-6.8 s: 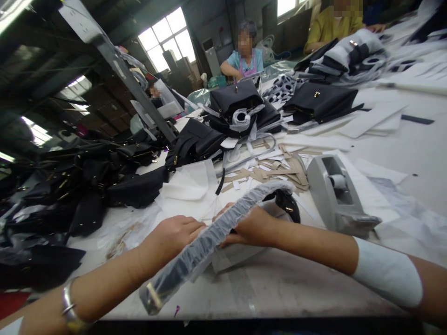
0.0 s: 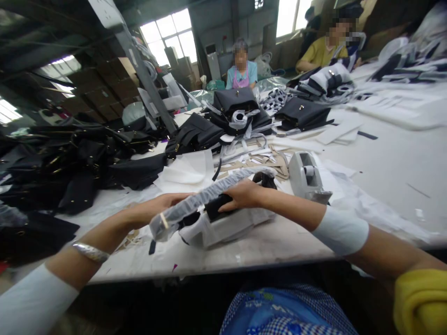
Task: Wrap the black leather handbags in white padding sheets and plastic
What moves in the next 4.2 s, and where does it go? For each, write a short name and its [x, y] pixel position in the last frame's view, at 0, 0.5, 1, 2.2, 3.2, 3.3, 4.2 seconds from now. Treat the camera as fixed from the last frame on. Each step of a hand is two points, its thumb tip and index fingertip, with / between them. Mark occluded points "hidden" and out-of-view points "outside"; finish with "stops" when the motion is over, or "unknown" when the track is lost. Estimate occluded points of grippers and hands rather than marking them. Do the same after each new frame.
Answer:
black handbag with white padding and wrapped handle: [218, 214] [224, 220] [228, 222] [222, 226] [218, 223] [223, 223] [230, 222]
left hand: [190, 213]/[196, 200] [194, 239]/[175, 215] [203, 233]/[182, 215] [199, 235]/[176, 215] [196, 229]/[174, 212] [197, 230]/[179, 215] [188, 205]/[180, 199]

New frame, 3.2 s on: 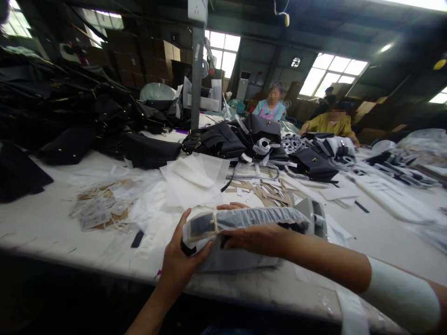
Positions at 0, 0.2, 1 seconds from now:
left hand: [210, 241]/[187, 211] [209, 241]/[190, 216] [204, 209]/[192, 198]
right hand: [230, 233]/[218, 220] [227, 249]/[215, 237] [237, 235]/[232, 220]

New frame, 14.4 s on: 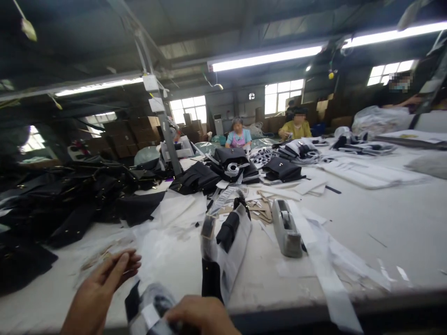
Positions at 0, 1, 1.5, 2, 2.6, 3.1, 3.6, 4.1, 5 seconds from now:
black handbag with white padding and wrapped handle: [226, 247] [227, 258] [227, 250] [230, 238] [231, 243] [228, 248] [227, 252] [227, 253] [226, 256]
coiled strap in plastic wrap: [154, 312] [222, 219] [221, 220] [218, 217] [221, 210] [221, 212] [223, 212] [222, 212] [222, 218]
beige paper strip: hidden hidden hidden hidden [260, 202] [243, 214] [233, 214] stops
left hand: [132, 255]/[133, 253] [227, 202]/[225, 212] [222, 205]/[221, 202] [218, 203]/[210, 197] [221, 199]/[215, 194] [221, 201]/[216, 195] [231, 203]/[223, 196] [228, 202]/[223, 195] [223, 204]/[223, 206]
right hand: outside [215, 227]/[217, 219] [256, 220]/[250, 221] [251, 206]/[254, 203] [259, 202]/[261, 201] [254, 214]/[252, 218] [227, 211]/[224, 212] [232, 198]/[229, 204] [239, 198]/[230, 207]

